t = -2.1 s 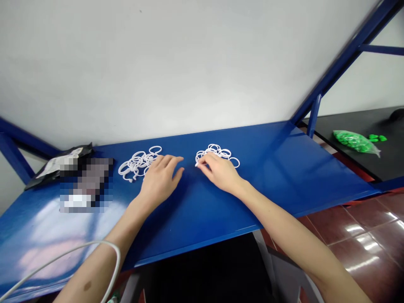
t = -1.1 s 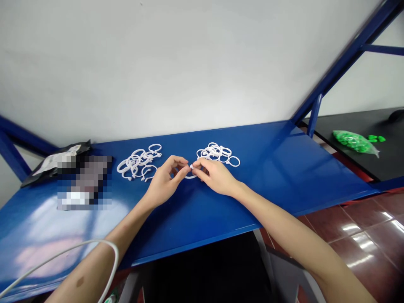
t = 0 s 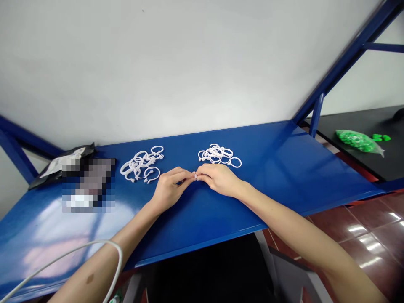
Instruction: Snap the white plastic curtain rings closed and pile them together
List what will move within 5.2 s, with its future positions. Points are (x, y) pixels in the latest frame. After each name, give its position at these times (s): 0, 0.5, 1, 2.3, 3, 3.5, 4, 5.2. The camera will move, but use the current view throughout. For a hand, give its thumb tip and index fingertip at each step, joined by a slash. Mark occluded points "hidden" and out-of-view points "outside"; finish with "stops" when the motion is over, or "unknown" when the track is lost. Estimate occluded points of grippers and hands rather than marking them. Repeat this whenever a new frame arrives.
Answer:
white plastic curtain ring: (195, 177) (211, 154) hidden hidden hidden hidden hidden hidden
white plastic curtain ring: (157, 150) (161, 152) (164, 153) (192, 172) (193, 176) (193, 171) (213, 153) hidden
white plastic curtain ring: hidden hidden hidden hidden hidden hidden (158, 161) (192, 177)
left hand: (195, 178)/(197, 179) (169, 157)/(167, 145) (167, 156)/(171, 156) (192, 167)/(192, 166) (193, 173)/(191, 175) (188, 170)/(192, 171) (159, 162)/(158, 163) (188, 177)/(190, 179)
right hand: (198, 176)/(196, 180) (209, 155)/(208, 154) (211, 154)/(212, 148) (195, 166)/(193, 167) (196, 173)/(194, 176) (196, 171)/(194, 171) (211, 156)/(212, 152) (195, 177)/(194, 179)

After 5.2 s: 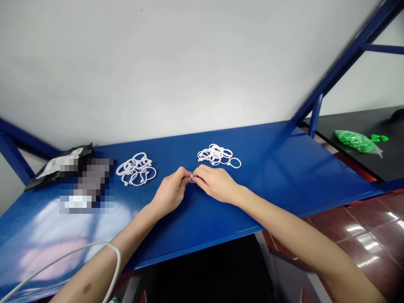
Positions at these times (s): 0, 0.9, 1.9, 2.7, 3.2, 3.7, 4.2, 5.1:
white plastic curtain ring: (191, 178) (214, 152) hidden hidden hidden hidden hidden hidden
white plastic curtain ring: hidden hidden (188, 169) (194, 175) (193, 176) (194, 177) (215, 151) hidden
white plastic curtain ring: hidden hidden (180, 179) (180, 179) (180, 179) (183, 178) (185, 178) (191, 172)
left hand: (187, 177)/(189, 180) (159, 172)/(169, 165) (184, 171)/(186, 166) (192, 172)/(191, 170) (191, 172)/(192, 172) (191, 174)/(197, 174) (187, 180)/(185, 180) (189, 173)/(189, 176)
right hand: (194, 177)/(193, 180) (212, 156)/(212, 152) (194, 169)/(192, 171) (193, 168)/(191, 171) (192, 171)/(191, 173) (193, 172)/(193, 176) (213, 156)/(213, 151) (203, 162)/(199, 155)

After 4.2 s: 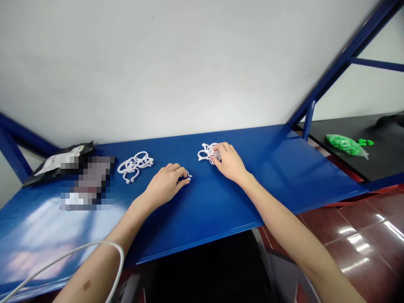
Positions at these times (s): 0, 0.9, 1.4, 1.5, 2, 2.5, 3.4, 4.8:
white plastic curtain ring: (186, 177) (192, 171) (192, 174) (193, 176) (192, 174) (194, 176) (219, 152) hidden
left hand: (188, 179)/(186, 179) (190, 171)/(190, 174) (191, 173)/(191, 174) (190, 174)/(191, 176) (189, 174)/(189, 175) (186, 177)/(193, 179) (154, 162)/(152, 159) (193, 171)/(190, 170)
right hand: (213, 156)/(213, 151) (204, 161)/(201, 155) (195, 172)/(192, 175) (195, 173)/(192, 176) (194, 172)/(191, 175) (195, 177)/(195, 181) (216, 151)/(218, 149) (194, 169)/(193, 171)

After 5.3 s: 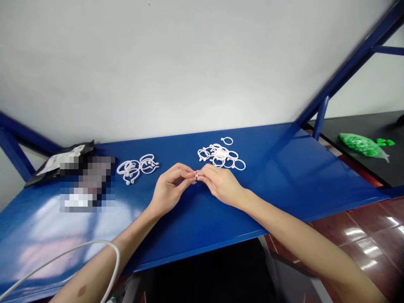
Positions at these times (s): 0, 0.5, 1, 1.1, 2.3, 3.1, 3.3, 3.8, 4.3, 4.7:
white plastic curtain ring: (196, 176) (212, 158) hidden hidden hidden hidden hidden hidden hidden hidden
white plastic curtain ring: hidden hidden hidden (158, 166) (164, 161) (193, 172) (192, 172) (195, 177) (223, 153) hidden
white plastic curtain ring: hidden hidden hidden hidden hidden hidden hidden hidden (142, 155) (164, 161)
left hand: (196, 177)/(195, 180) (171, 162)/(169, 156) (160, 167)/(158, 161) (159, 167)/(157, 163) (166, 161)/(168, 158) (193, 171)/(190, 170) (194, 170)/(191, 170) (195, 176)/(193, 181) (150, 164)/(154, 162) (165, 163)/(167, 159)
right hand: (199, 176)/(197, 180) (208, 159)/(208, 160) (224, 150)/(223, 150) (225, 150)/(224, 151) (225, 142)/(228, 136) (195, 171)/(193, 173) (195, 172)/(192, 174) (196, 179)/(194, 183) (221, 153)/(221, 151) (205, 165)/(203, 159)

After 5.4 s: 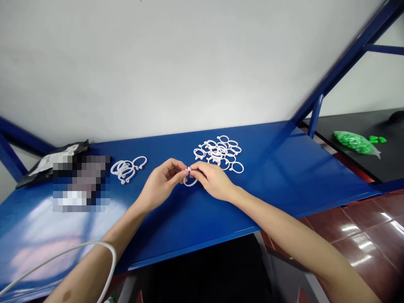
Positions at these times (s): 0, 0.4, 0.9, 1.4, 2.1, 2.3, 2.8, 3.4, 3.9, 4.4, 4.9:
white plastic curtain ring: (190, 178) (190, 179) (190, 172) (212, 152) hidden hidden hidden hidden hidden hidden hidden
white plastic curtain ring: (140, 162) (140, 162) (140, 162) (159, 167) (188, 174) (186, 169) (189, 174) (189, 174) (219, 143) hidden hidden
white plastic curtain ring: hidden hidden hidden hidden hidden hidden hidden hidden hidden (164, 155) (178, 162)
left hand: (189, 170)/(185, 171) (189, 172)/(188, 173) (184, 169)/(187, 166) (153, 164)/(150, 159) (187, 172)/(187, 175) (183, 167)/(183, 165) (188, 171)/(187, 170) (190, 179)/(190, 181) (140, 161)/(131, 156) (161, 160)/(161, 155) (175, 164)/(175, 168)
right hand: (190, 171)/(187, 174) (191, 173)/(190, 178) (192, 170)/(191, 171) (211, 153)/(207, 152) (189, 175)/(188, 176) (191, 167)/(190, 169) (191, 170)/(191, 173) (192, 178)/(190, 182) (220, 149)/(221, 150) (199, 167)/(195, 159) (187, 188)/(189, 183)

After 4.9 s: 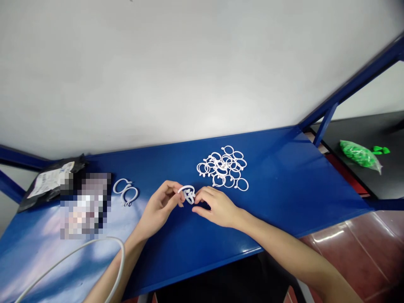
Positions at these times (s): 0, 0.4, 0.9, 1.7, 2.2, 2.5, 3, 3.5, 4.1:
white plastic curtain ring: (190, 197) (195, 199) (198, 190) (197, 200) (197, 199) (199, 203) (228, 171) hidden hidden
white plastic curtain ring: (186, 191) (184, 194) (160, 181) (161, 173) (161, 173) (161, 173) (162, 173) (197, 197) (194, 200)
left hand: (181, 191)/(181, 191) (185, 191)/(185, 192) (165, 182)/(163, 176) (194, 199)/(195, 199) (195, 200)/(197, 201) (196, 205)/(199, 208) (167, 179)/(164, 171) (191, 198)/(193, 200) (189, 200)/(194, 202)
right hand: (193, 209)/(195, 203) (194, 204)/(196, 203) (199, 200)/(198, 202) (200, 197)/(195, 198) (199, 201)/(193, 199) (201, 204)/(196, 206) (223, 170)/(226, 172) (201, 198)/(196, 191) (197, 202)/(194, 204)

